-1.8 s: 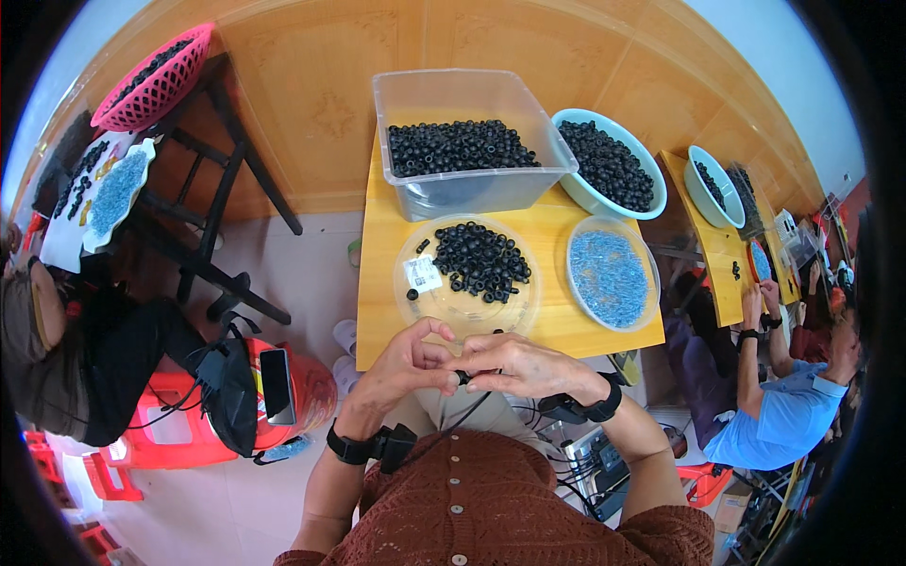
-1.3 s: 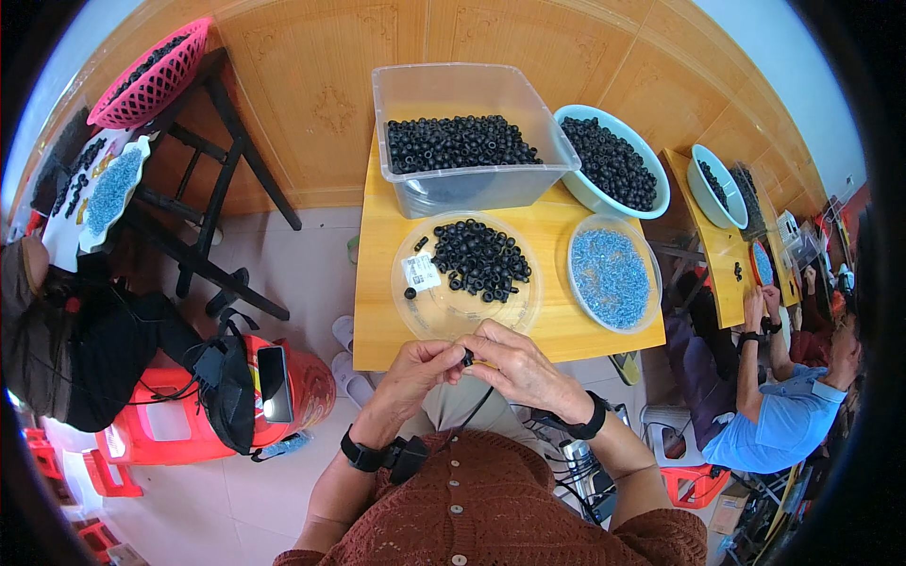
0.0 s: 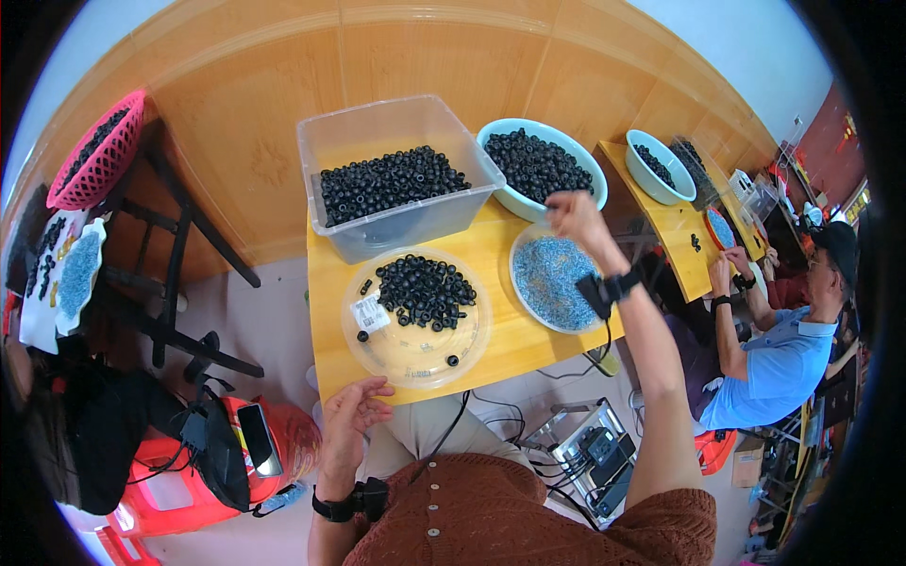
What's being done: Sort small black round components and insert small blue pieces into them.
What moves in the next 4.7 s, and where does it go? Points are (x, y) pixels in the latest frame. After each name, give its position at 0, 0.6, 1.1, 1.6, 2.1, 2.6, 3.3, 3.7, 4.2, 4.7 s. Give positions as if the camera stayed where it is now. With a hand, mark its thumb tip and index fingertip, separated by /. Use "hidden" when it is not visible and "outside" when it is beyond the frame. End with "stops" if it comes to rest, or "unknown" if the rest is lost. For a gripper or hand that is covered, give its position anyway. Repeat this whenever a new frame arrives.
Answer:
black round cap: hidden (462, 320) (451, 334) (439, 352) (422, 373) (397, 387) (396, 381) (397, 382) (410, 377) (397, 376)
tiny blue piece: hidden hidden hidden hidden hidden hidden hidden (455, 321) (411, 374) (397, 376)
left hand: (359, 384)/(383, 380) (375, 389)/(392, 386) (380, 390)/(397, 387) (390, 385)/(404, 378) (426, 385)/(424, 358) (391, 389)/(395, 378) (386, 384)/(395, 366) (393, 389)/(399, 369) (407, 386)/(404, 368) (395, 384)/(392, 369)
right hand: (549, 216)/(547, 202) (487, 320)/(480, 316) (455, 317)/(452, 305) (451, 326)/(447, 310) (438, 369)/(433, 360) (484, 322)/(483, 318) (480, 323)/(477, 318) (466, 325)/(460, 319) (417, 373)/(411, 367) (446, 361)/(435, 346)

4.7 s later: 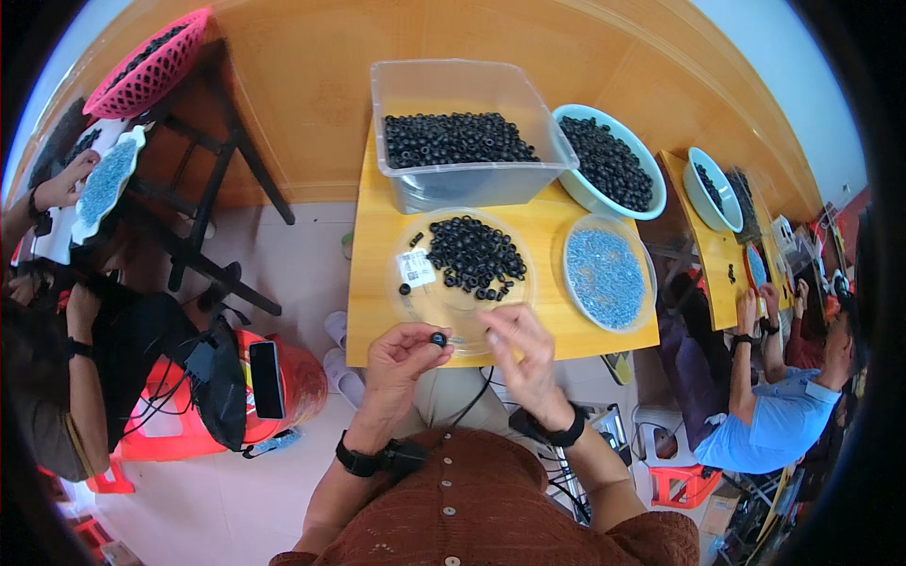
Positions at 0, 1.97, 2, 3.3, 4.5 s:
black round cap: (439, 338) (440, 347) (440, 347) (440, 350) (458, 377)
left hand: (435, 346)/(435, 329) (435, 355)/(437, 338) (435, 355)/(437, 337) (440, 354)/(438, 344) (443, 371)/(454, 372)
right hand: (494, 332)/(487, 314) (463, 346)/(453, 335) (462, 346)/(452, 335) (459, 358)/(446, 343) (463, 391)/(454, 369)

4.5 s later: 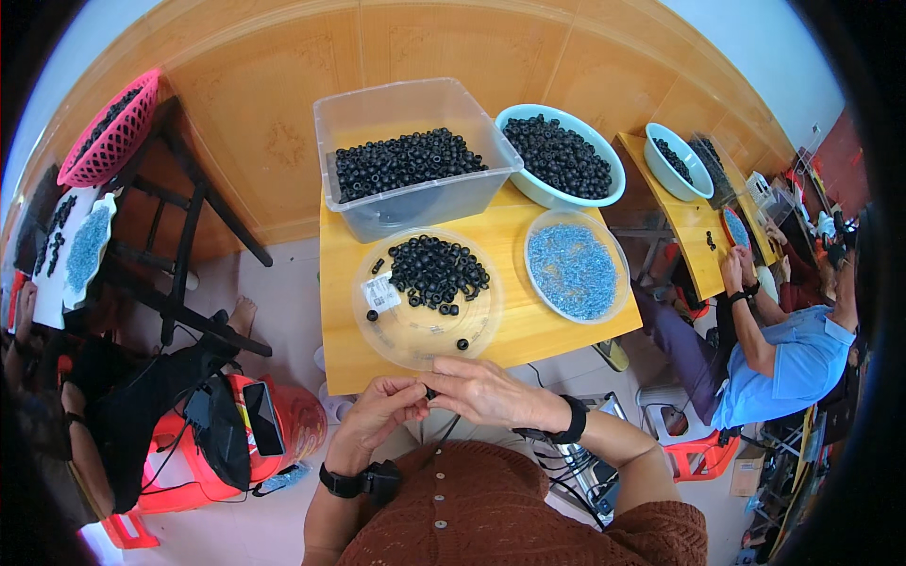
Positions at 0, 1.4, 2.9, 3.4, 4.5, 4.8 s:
black round cap: (462, 344) (462, 344) (406, 383) (401, 388) (414, 365) (421, 361)
left hand: (415, 390)/(427, 389) (360, 383)/(384, 380) (393, 384)/(404, 373) (391, 385)/(399, 376) (404, 367)/(414, 355) (412, 363)/(418, 351)
right hand: (436, 406)/(423, 386) (551, 244)/(549, 233) (423, 379)/(427, 373) (486, 318)/(489, 314) (431, 353)/(433, 345) (429, 360)/(431, 350)

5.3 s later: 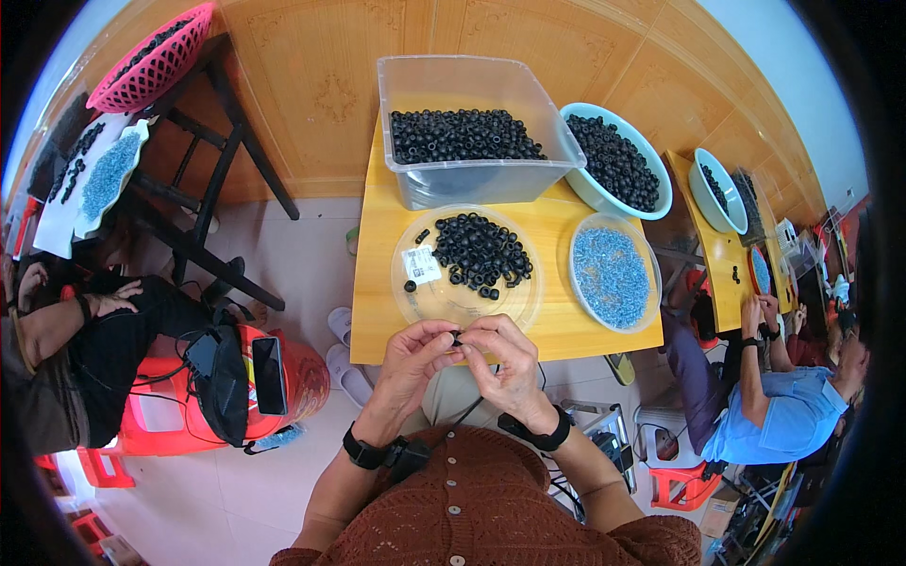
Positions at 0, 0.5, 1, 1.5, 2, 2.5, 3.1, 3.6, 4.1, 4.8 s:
black round cap: (456, 338) (424, 350) (406, 351) (410, 351) (414, 346) (438, 341) (439, 343) (443, 342) (434, 374) (463, 369)
tiny blue piece: (443, 343) (425, 350) (407, 351) (411, 351) (415, 346) (438, 341) hidden hidden hidden hidden
left hand: (445, 338)/(453, 327) (409, 343)/(423, 336) (391, 345)/(403, 337) (396, 347)/(408, 339) (399, 341)/(413, 333) (427, 343)/(435, 328) (433, 348)/(436, 331) (443, 348)/(444, 336) (427, 367)/(421, 336) (449, 362)/(455, 366)
right hand: (472, 345)/(471, 337) (457, 259)/(453, 256) (432, 240)/(426, 237) (424, 244)/(425, 238) (462, 256)/(461, 256) (470, 335)/(456, 325) (461, 344)/(449, 333) (460, 341)/(455, 339) (450, 370)/(438, 359) (469, 383)/(468, 364)

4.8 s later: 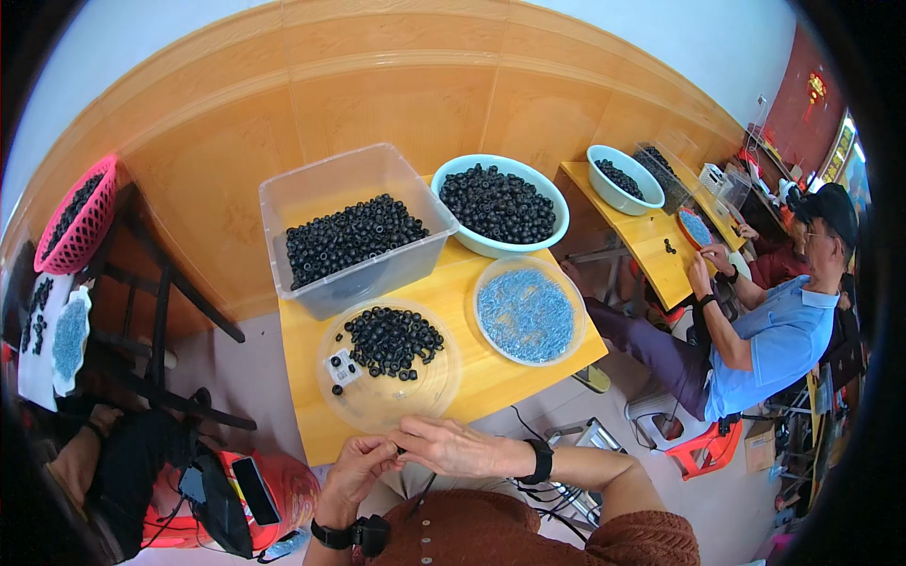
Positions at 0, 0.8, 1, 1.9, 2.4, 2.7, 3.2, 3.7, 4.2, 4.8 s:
black round cap: hidden hidden hidden (412, 396) (387, 440) (375, 439) (376, 437) (385, 431) (388, 434) (381, 437)
tiny blue piece: hidden hidden hidden hidden hidden hidden hidden (411, 404) (388, 433) (381, 437)
left hand: (390, 446)/(397, 447) (370, 433)/(391, 429) (370, 431)/(389, 425) (373, 427)/(387, 418) (389, 448)/(387, 430) (378, 446)/(377, 432) (378, 446)/(377, 429) (386, 438)/(383, 421) (393, 442)/(378, 425) (384, 446)/(377, 430)
right hand: (408, 461)/(402, 445) (529, 205)/(530, 197) (508, 224)/(502, 210) (419, 401)/(407, 386) (400, 436)/(397, 436) (450, 389)/(452, 384) (445, 394)/(448, 387) (416, 408)/(413, 401) (396, 434)/(392, 427) (442, 375)/(436, 366)

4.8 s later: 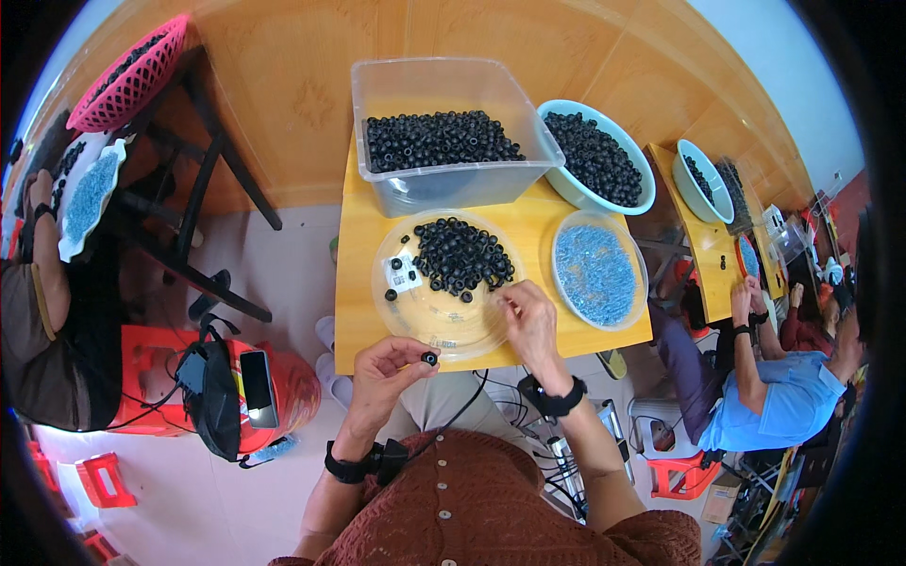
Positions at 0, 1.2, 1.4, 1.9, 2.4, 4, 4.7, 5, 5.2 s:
black round cap: (429, 358) (427, 353) (426, 352) (434, 345) (437, 346) (453, 403) (457, 383) hidden hidden
small black ring insert: hidden (481, 285) (472, 297) (447, 340) (445, 346) hidden hidden hidden hidden
right hand: (503, 306)/(499, 295) (484, 291)/(481, 284) (479, 297)/(466, 288) (457, 344)/(446, 332) (461, 346)/(448, 336) (461, 417)/(438, 399) (467, 389)/(463, 371) (507, 324)/(502, 313) (592, 187)/(591, 176)

